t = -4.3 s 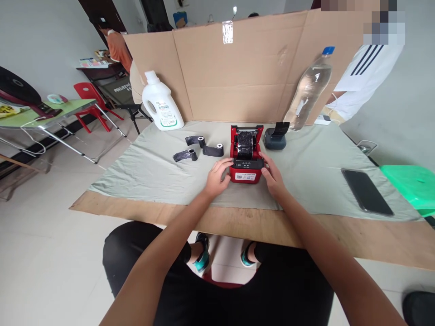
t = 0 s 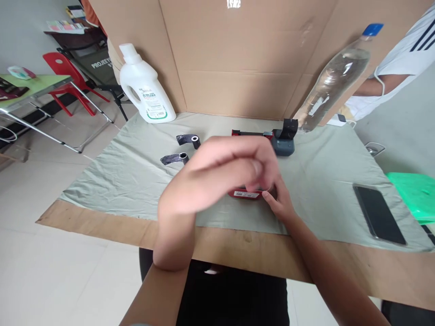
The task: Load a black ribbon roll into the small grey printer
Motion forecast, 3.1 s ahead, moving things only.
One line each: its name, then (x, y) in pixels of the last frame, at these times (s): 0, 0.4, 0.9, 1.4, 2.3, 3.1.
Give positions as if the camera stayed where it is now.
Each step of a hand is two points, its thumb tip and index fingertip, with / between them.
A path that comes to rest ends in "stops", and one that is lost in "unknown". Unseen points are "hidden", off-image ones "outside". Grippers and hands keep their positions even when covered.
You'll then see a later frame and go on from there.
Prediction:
black ribbon roll: hidden (251, 160) (248, 169) (246, 159) (240, 128) (240, 127)
left hand: (251, 162)/(247, 184) (237, 161)/(243, 168) (233, 171)/(247, 178) (221, 149)/(228, 149) (237, 138)/(234, 124) (239, 138)/(232, 129)
right hand: (262, 190)/(263, 169) (268, 187)/(264, 169) (251, 166)/(246, 170) unknown

